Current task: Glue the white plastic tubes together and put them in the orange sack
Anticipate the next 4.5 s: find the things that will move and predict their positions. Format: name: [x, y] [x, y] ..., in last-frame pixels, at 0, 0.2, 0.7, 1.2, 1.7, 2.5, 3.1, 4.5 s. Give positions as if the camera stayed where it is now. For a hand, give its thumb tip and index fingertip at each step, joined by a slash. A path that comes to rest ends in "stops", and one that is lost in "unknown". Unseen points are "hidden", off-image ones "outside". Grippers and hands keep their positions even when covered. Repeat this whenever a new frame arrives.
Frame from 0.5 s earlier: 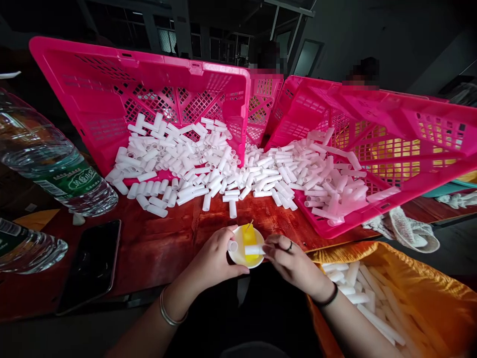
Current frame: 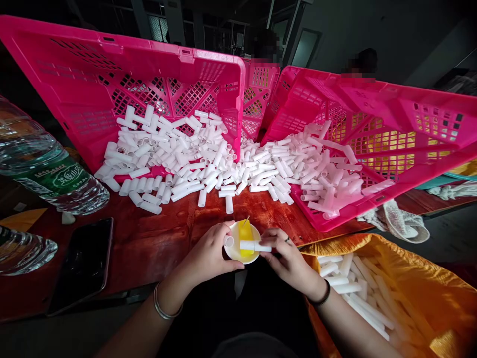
short white plastic tube: [228, 242] [229, 238] [240, 251] hidden hidden hidden hidden hidden
short white plastic tube: [202, 198] [202, 198] [202, 198] [201, 200] [206, 211] [227, 234] [229, 234] hidden
long white plastic tube: hidden hidden hidden hidden [239, 186] [251, 247] [255, 246] hidden
left hand: [239, 267]/[236, 230] [237, 266]/[237, 228] [233, 252]/[240, 245] [194, 206]/[209, 197] [202, 216]/[208, 212] [240, 268]/[236, 229] [240, 267]/[237, 228] [160, 211]/[168, 199]
right hand: [264, 252]/[258, 245] [265, 257]/[256, 254] [265, 252]/[258, 247] [327, 241]/[329, 231] [244, 187]/[238, 183] [263, 254]/[254, 250] [262, 250]/[257, 237] [341, 248]/[334, 240]

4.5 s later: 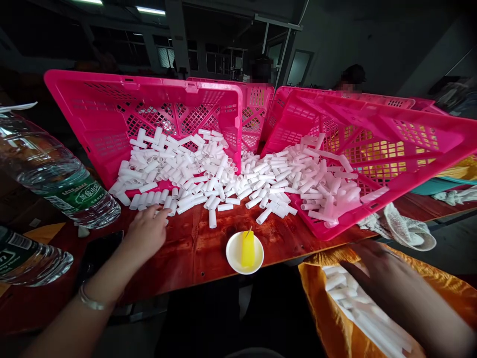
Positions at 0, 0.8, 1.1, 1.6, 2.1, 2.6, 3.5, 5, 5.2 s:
short white plastic tube: hidden [203, 253] [214, 252] [235, 250] [234, 250] [229, 244] hidden hidden hidden
long white plastic tube: hidden [254, 240] [257, 243] [257, 253] [257, 259] [261, 252] hidden hidden hidden
short white plastic tube: [212, 219] [212, 219] [212, 219] [212, 219] [212, 219] [212, 219] hidden [232, 249] [232, 247]
left hand: [168, 223]/[176, 211] [198, 255]/[208, 246] [220, 260]/[220, 245] [244, 281]/[239, 240] [244, 281]/[239, 240] [240, 259]/[234, 242] [166, 227]/[159, 219] [246, 280]/[238, 239] [244, 277]/[238, 238]
right hand: [343, 256]/[336, 249] [265, 245]/[255, 240] [263, 246]/[258, 237] [266, 259]/[257, 252] [265, 266]/[259, 260] [271, 259]/[268, 253] [326, 250]/[329, 245] [266, 253]/[254, 240] [265, 250]/[255, 242]

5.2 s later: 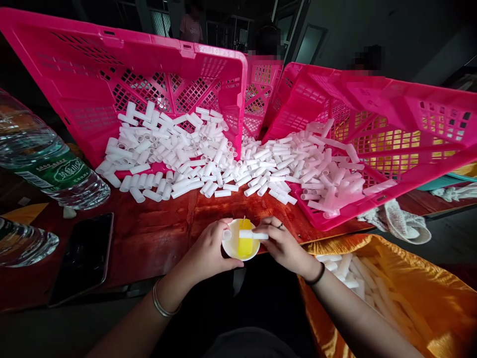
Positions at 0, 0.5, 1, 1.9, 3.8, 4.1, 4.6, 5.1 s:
long white plastic tube: [253, 235] [253, 240] [249, 244] [258, 238] hidden hidden hidden hidden
short white plastic tube: hidden hidden hidden hidden [134, 200] [195, 235] [227, 229] [227, 233]
long white plastic tube: hidden hidden hidden hidden [275, 197] [273, 236] [253, 226] [256, 231]
left hand: [238, 264]/[233, 225] [238, 261]/[233, 227] [237, 261]/[234, 228] [227, 242]/[230, 234] [128, 201]/[140, 197] [192, 239]/[201, 232] [241, 271]/[235, 224] [238, 264]/[235, 227]
right hand: [262, 238]/[251, 230] [261, 243]/[254, 235] [258, 250]/[252, 249] [267, 245]/[263, 238] [281, 194]/[285, 194] [282, 242]/[285, 242] [263, 234]/[253, 218] [261, 232]/[256, 229]

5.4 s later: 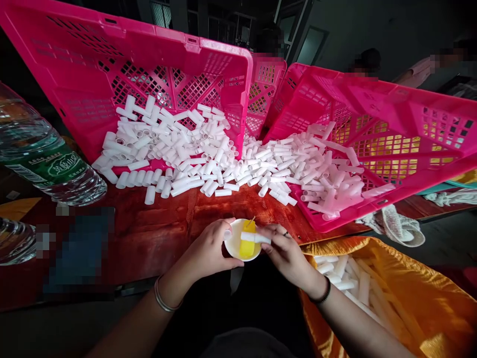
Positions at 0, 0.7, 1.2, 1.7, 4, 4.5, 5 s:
orange sack: [384, 298] [384, 298] [384, 298] [384, 298] [415, 345] [390, 337] outside
small white dish: [243, 241] [243, 239] [243, 238] [243, 238] [238, 224] stops
yellow sponge with stick: [247, 240] [247, 237] [248, 237] [246, 235] [244, 225] stops
left hand: [239, 264]/[236, 227] [239, 262]/[237, 227] [239, 262]/[237, 226] [238, 260]/[234, 226] [327, 242]/[338, 253] [328, 271]/[324, 259] [353, 241]/[326, 211]
right hand: [264, 242]/[254, 233] [262, 247]/[255, 241] [262, 245]/[257, 241] [264, 255]/[254, 254] unknown

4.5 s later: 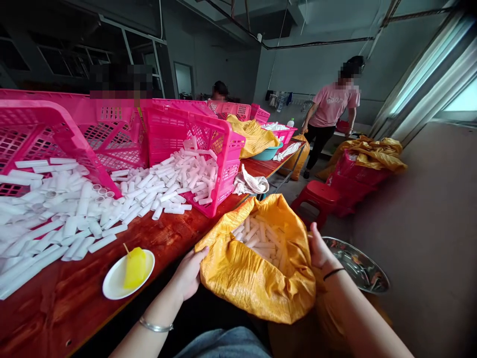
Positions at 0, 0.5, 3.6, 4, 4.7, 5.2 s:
orange sack: [257, 261] [274, 250] [277, 241] [279, 245] [279, 237] [293, 242]
left hand: [213, 250]/[213, 242] [198, 223]/[192, 210] [248, 221]/[242, 211] [234, 238]/[231, 236] [246, 226]/[242, 222] [273, 249]/[281, 247]
right hand: [305, 225]/[291, 237] [348, 202]/[370, 187] [266, 210]/[267, 213] [273, 223]/[272, 222] [318, 233]/[322, 229] [309, 237]/[309, 242]

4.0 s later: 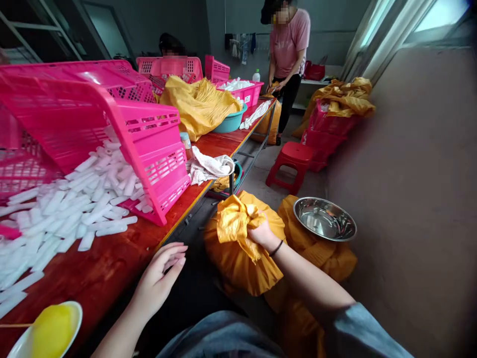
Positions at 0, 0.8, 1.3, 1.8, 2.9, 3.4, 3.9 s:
orange sack: [244, 242] [238, 237] [250, 243] [250, 236] [246, 231] [250, 233] [241, 246]
left hand: [184, 257]/[185, 250] [199, 236]/[197, 228] [232, 259]/[242, 251] [233, 253]/[236, 231] [192, 224]/[198, 216] [205, 250]/[202, 250] [218, 241]/[219, 230]
right hand: [236, 216]/[236, 214] [286, 216]/[290, 209] [275, 224]/[276, 229] unknown

